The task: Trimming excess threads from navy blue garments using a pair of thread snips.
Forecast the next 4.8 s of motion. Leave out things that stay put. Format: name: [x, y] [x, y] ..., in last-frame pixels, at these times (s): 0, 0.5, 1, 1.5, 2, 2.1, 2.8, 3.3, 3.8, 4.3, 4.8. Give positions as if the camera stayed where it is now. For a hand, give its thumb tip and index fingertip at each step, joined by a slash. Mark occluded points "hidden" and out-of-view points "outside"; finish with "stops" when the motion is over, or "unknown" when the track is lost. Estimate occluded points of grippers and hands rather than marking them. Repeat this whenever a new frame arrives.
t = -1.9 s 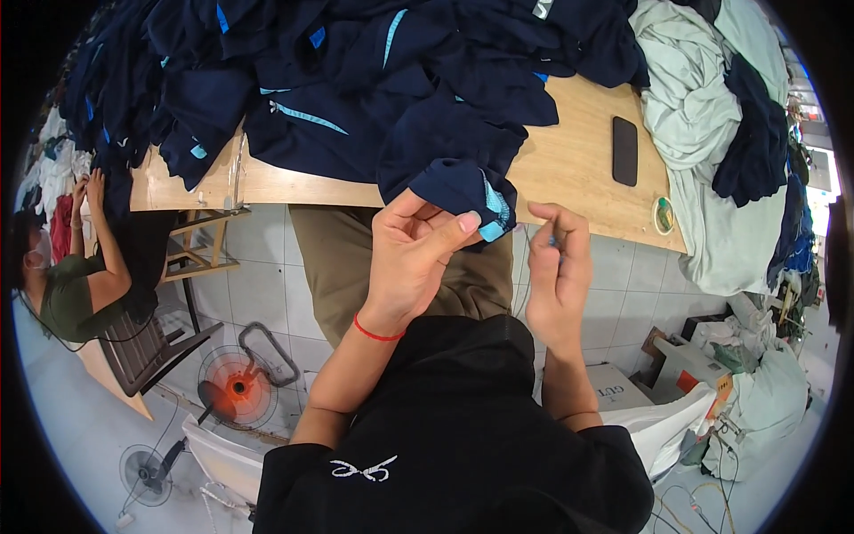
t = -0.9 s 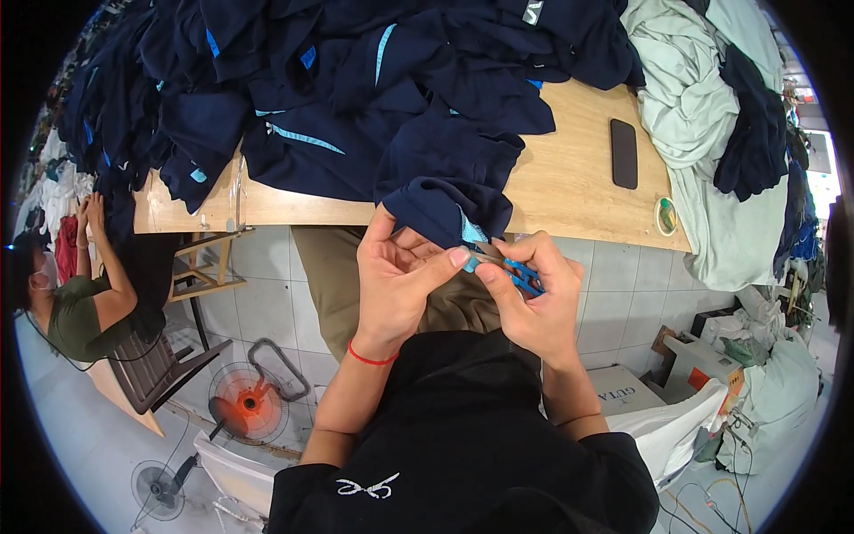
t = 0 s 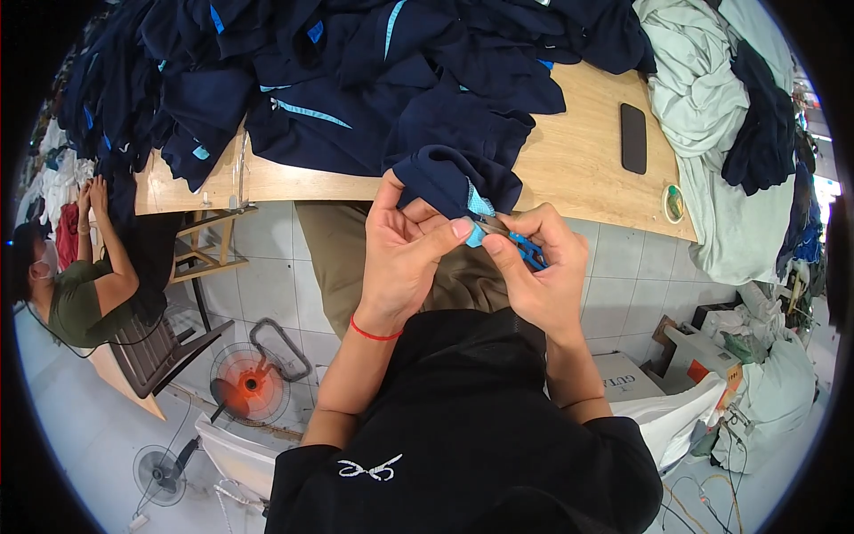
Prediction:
blue thread snips: [514, 240] [514, 240] [514, 238] [587, 221] [784, 241] [781, 158] [558, 212] [594, 194] [620, 204] [607, 200] [590, 195]
navy shorts with light blue stripes: [456, 150] [457, 150] [458, 151] [455, 154] [585, 180] [568, 145] [503, 130] [511, 145] [519, 145] [498, 154] [498, 158]
right hand: [487, 236]/[508, 231] [490, 234]/[503, 232] [489, 236]/[505, 233] [555, 197]/[564, 185] [798, 196]/[784, 198] [775, 116]/[765, 108] [542, 199]/[551, 195] [576, 188]/[576, 186] [583, 182]/[588, 189] [594, 191]/[589, 197] [576, 184]/[574, 194]

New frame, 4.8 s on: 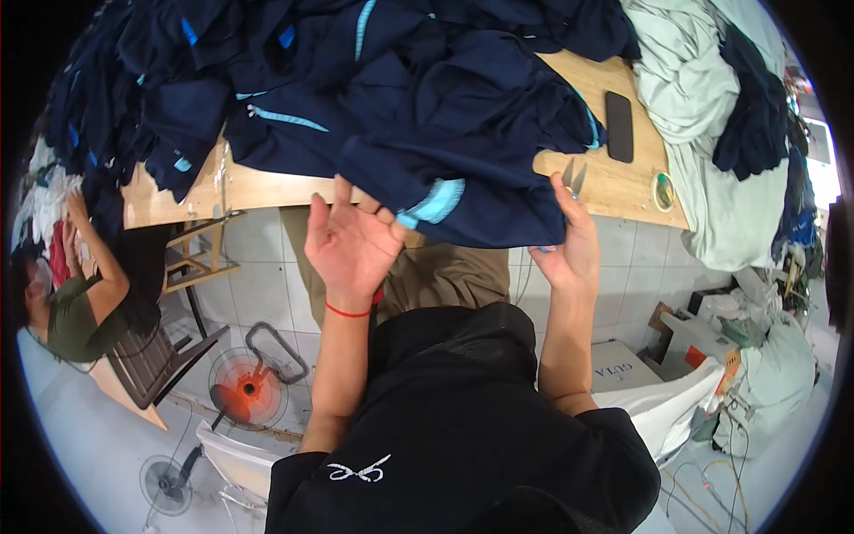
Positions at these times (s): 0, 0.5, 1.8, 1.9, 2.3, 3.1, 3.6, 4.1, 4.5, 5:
blue thread snips: [572, 187] [568, 189] [613, 204] [586, 220] [539, 240] [534, 241] [540, 222] [598, 262] [611, 242] [617, 205]
navy shorts with light blue stripes: [474, 154] [470, 146] [478, 122] [475, 130] [481, 137] [485, 143] [470, 152] [452, 180] [455, 178] [464, 160]
left hand: [310, 197]/[351, 152] [350, 223]/[375, 148] [477, 152]/[498, 144] [473, 166]/[491, 156] [484, 216]/[482, 189] [479, 230]/[478, 199] [427, 224]/[441, 183] [341, 200]/[335, 192] [347, 198]/[328, 178] [397, 213]/[396, 201]
right hand: [557, 176]/[556, 186] [558, 179]/[548, 173] [632, 182]/[606, 163] [605, 197]/[588, 183] [512, 232]/[528, 221] [502, 235]/[519, 227] [492, 215]/[501, 167] [575, 245]/[595, 237] [599, 219]/[612, 213] [600, 194]/[595, 202]

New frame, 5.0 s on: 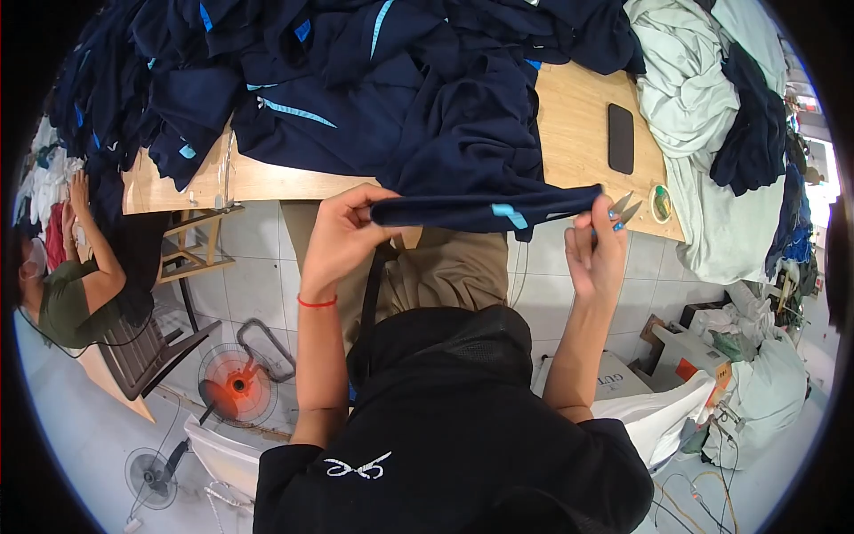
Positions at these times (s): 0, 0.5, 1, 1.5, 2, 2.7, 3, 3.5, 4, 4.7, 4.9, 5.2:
blue thread snips: [619, 215] [615, 213] [742, 292] [687, 123] [548, 218] [559, 220] [548, 230] [547, 206] [496, 190] [588, 207] [635, 205] [638, 205]
navy shorts with light blue stripes: [474, 163] [476, 158] [611, 181] [481, 201] [471, 175] [464, 184] [470, 183] [488, 173] [492, 171] [458, 180] [452, 198] [450, 198]
left hand: [405, 212]/[404, 199] [376, 173]/[390, 190] [486, 189]/[494, 150] [389, 93]/[384, 85] [377, 211]/[364, 205] [400, 261]/[389, 184] [418, 272]/[409, 169] [460, 261]/[469, 219] [421, 218]/[419, 218] [329, 190]/[353, 171] [286, 196]/[302, 183] [276, 193]/[294, 180]
right hand: [603, 203]/[598, 211] [597, 190]/[592, 190] [691, 264]/[714, 248] [675, 97]/[660, 87] [530, 204]/[521, 200] [536, 202]/[523, 190] [511, 217]/[505, 200] [511, 203]/[515, 186] [480, 186]/[489, 177] [581, 207]/[580, 170] [626, 221]/[632, 181] [628, 221]/[637, 184]

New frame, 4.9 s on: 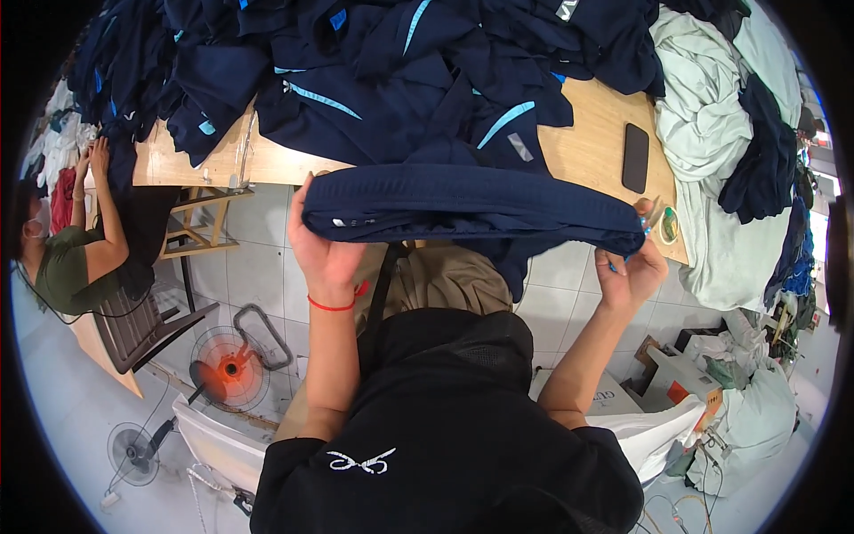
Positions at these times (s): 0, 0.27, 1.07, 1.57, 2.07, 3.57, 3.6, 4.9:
blue thread snips: [646, 223] [649, 224] [654, 233] [657, 237] [638, 224] [572, 233] [572, 235] [511, 163]
navy shorts with light blue stripes: [474, 200] [472, 200] [482, 196] [485, 190] [505, 199] [506, 191] [509, 191] hidden
left hand: [306, 182]/[325, 171] [297, 179]/[318, 167] [365, 193]/[364, 188] [347, 182]/[343, 158] [421, 230]/[395, 219] [493, 230]/[479, 217] [494, 240]/[484, 222] [359, 213]/[351, 191]
right hand: [636, 238]/[644, 200] [638, 238]/[649, 203] [616, 218]/[636, 205] [649, 217]/[659, 206] [644, 206]/[640, 172] [537, 208]/[526, 221] [524, 212]/[521, 217] [498, 150]/[507, 136]

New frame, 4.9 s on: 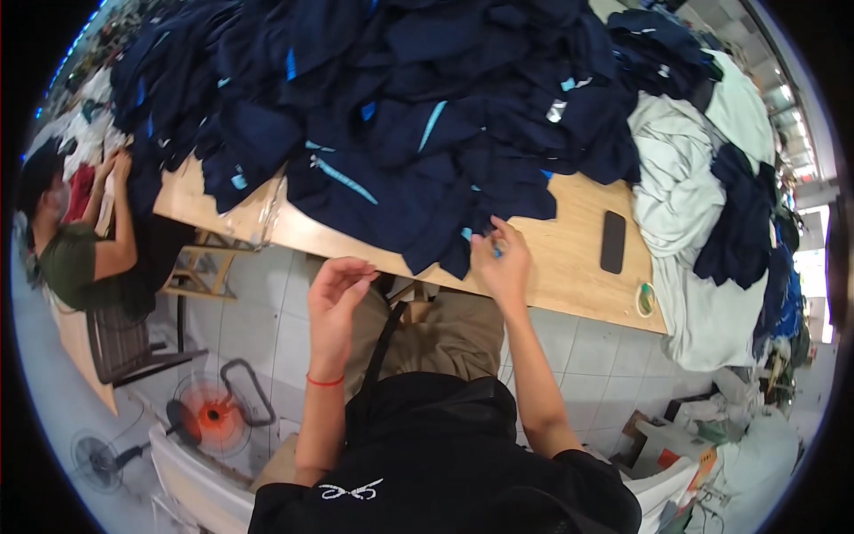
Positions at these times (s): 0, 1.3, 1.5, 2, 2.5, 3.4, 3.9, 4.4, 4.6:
blue thread snips: [496, 248] [558, 309] [511, 292] [555, 268] [530, 280] [611, 282] [606, 281] [586, 284] [577, 293]
navy shorts with light blue stripes: [374, 203] [446, 280] [441, 282] [425, 284] [435, 291] [432, 298] stops
left hand: [367, 284]/[362, 264] [373, 271]/[382, 269] [389, 280]/[400, 271] [350, 324]/[389, 289] [356, 285]/[382, 270] [303, 287]/[310, 300] [293, 289]/[303, 298] [289, 271]/[309, 278] [292, 272]/[321, 265]
right hand: [485, 237]/[494, 225] [539, 293]/[535, 288] [489, 287]/[491, 290] [535, 258]/[524, 254] [511, 268]/[507, 267] [599, 271]/[591, 267] [595, 273]/[586, 270] [576, 288]/[563, 282] [573, 294]/[553, 279]

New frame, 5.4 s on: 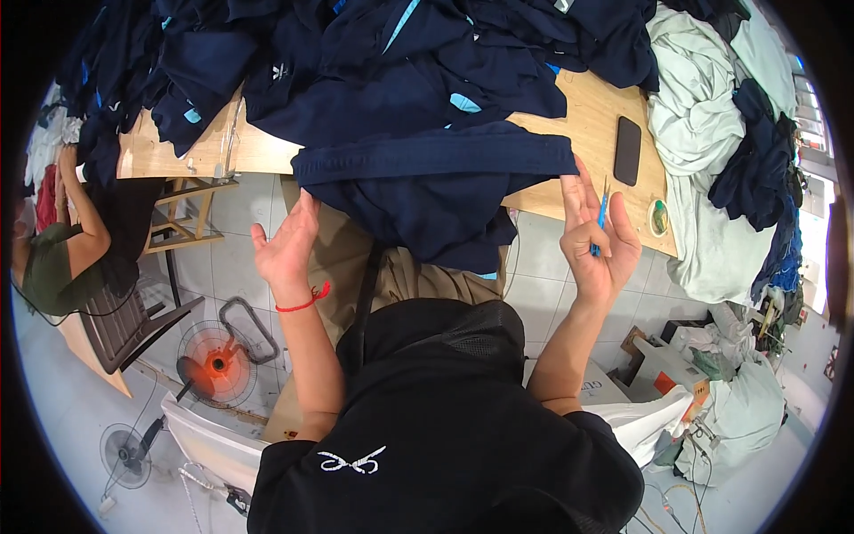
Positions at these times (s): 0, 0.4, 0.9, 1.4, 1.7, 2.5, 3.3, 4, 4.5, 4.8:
blue thread snips: [602, 215] [606, 216] [604, 209] [604, 214] [610, 219] [574, 210] [561, 231] [529, 247] [522, 252] [545, 242]
navy shorts with light blue stripes: [434, 184] [429, 188] [436, 191] [474, 211] [479, 212] [467, 189] [450, 189] [443, 187] stops
left hand: [253, 218]/[312, 179] [245, 219]/[306, 176] [256, 204]/[330, 164] [336, 248]/[389, 215] [331, 264]/[382, 210] [472, 271]/[470, 253] [467, 216]/[469, 220] [461, 234]/[463, 236] [460, 235]/[465, 236] [454, 230]/[459, 235]
right hand: [617, 194]/[578, 158] [624, 197]/[586, 161] [620, 191]/[588, 165] [622, 194]/[602, 164] [626, 200]/[616, 160] [564, 212]/[562, 160] [533, 213]/[532, 202] [495, 232]/[501, 235] [492, 236]/[498, 235] [514, 227]/[511, 238]

